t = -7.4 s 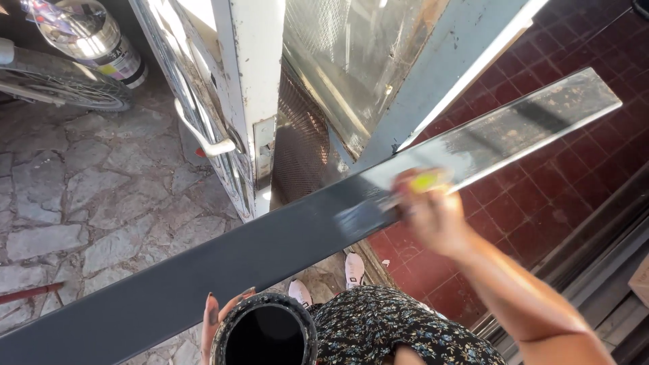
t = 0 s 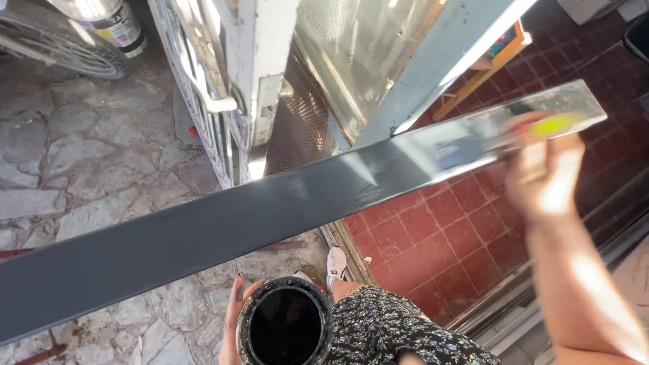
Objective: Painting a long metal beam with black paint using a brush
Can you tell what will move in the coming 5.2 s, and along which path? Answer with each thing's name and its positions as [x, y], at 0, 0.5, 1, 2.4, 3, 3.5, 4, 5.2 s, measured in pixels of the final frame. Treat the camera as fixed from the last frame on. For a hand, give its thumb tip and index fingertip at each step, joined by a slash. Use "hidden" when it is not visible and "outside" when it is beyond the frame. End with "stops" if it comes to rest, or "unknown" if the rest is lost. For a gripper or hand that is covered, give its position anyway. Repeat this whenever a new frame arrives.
wooden paintbrush with yellow label: [507, 139] [534, 155] [549, 154] [624, 173] [585, 100] [524, 105] [556, 81] [558, 104]
open can of black paint: hidden hidden [364, 286] [567, 194] [518, 204] [462, 209] [434, 211] [423, 211]
right hand: [524, 126]/[506, 133] [542, 143]/[529, 157] [568, 145]/[560, 146] [632, 167]/[608, 170] [596, 90]/[593, 95] [543, 88]/[532, 98] [561, 70]/[550, 78] [563, 90]/[551, 100]

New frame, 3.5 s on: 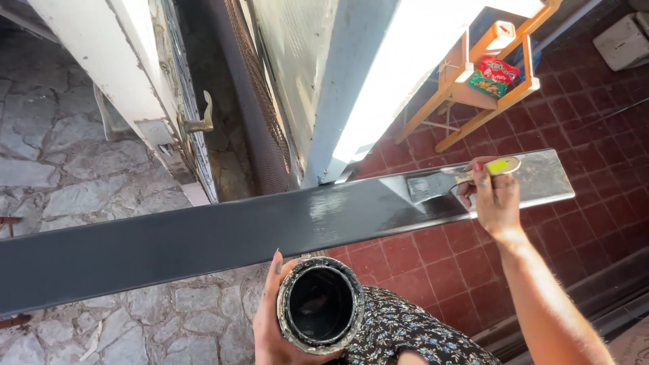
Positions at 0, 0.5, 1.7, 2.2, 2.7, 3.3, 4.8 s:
wooden paintbrush with yellow label: [464, 177] [497, 159] [495, 185] [458, 196] [468, 208] [433, 221] [458, 234]
open can of black paint: [319, 305] [293, 300] [287, 295] [299, 294] [309, 301] [322, 316] [338, 342]
left hand: [352, 319]/[288, 258] [312, 325]/[250, 247] [320, 315]/[245, 248] [333, 317]/[253, 245] [343, 309]/[265, 251] [359, 329]/[269, 271] [375, 358]/[292, 309]
right hand: [484, 164]/[474, 171] [502, 148]/[492, 155] [501, 171]/[489, 179] [480, 183]/[466, 187] [477, 198]/[466, 200] [454, 208]/[445, 214] [464, 224]/[454, 227]

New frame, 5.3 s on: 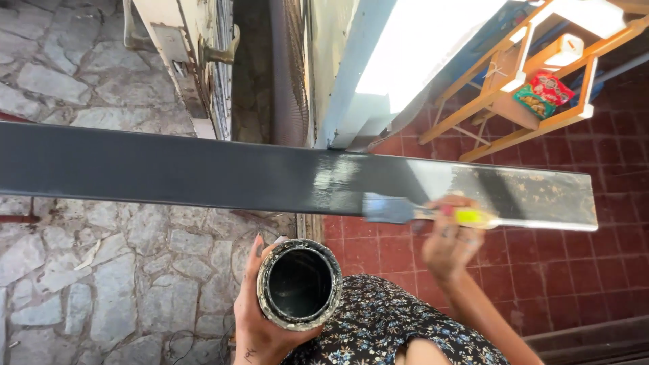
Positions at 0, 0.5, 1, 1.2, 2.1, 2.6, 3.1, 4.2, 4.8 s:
wooden paintbrush with yellow label: [430, 214] [427, 183] [443, 173] [537, 170] [499, 150] [486, 153] [430, 177] [520, 230] [584, 326]
open can of black paint: [299, 285] [298, 263] [293, 249] [285, 244] [311, 249] [295, 256] [293, 259] [324, 270] [405, 279]
left hand: [328, 317]/[265, 245] [323, 297]/[256, 211] [316, 284]/[256, 191] [307, 278]/[250, 187] [338, 277]/[279, 187] [325, 280]/[262, 198] [318, 292]/[273, 213] [344, 313]/[294, 215] [407, 315]/[379, 218]
right hand: [446, 205]/[433, 207] [454, 175]/[446, 178] [465, 163]/[457, 164] [563, 167]/[534, 167] [528, 140]/[516, 144] [505, 153]/[481, 160] [450, 170]/[443, 169] [533, 226]/[519, 225] [618, 336]/[615, 332]

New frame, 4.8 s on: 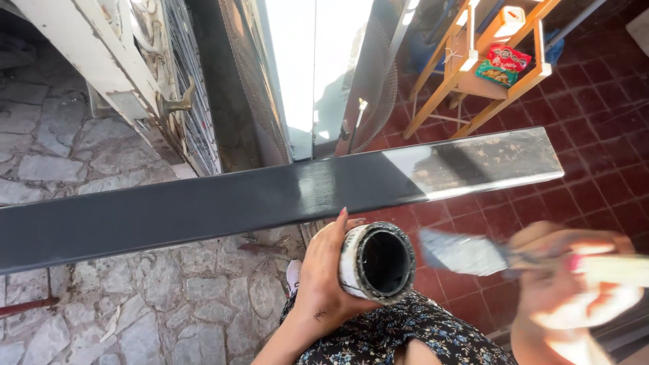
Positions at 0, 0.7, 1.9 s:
wooden paintbrush with yellow label: [537, 262] [497, 220] [467, 184]
open can of black paint: [377, 263] [401, 248] [338, 239]
left hand: [390, 297]/[339, 213] [414, 287]/[359, 202] [369, 260]/[310, 198]
right hand: [565, 261]/[565, 260] [516, 206]/[501, 210] [486, 171]/[472, 177]

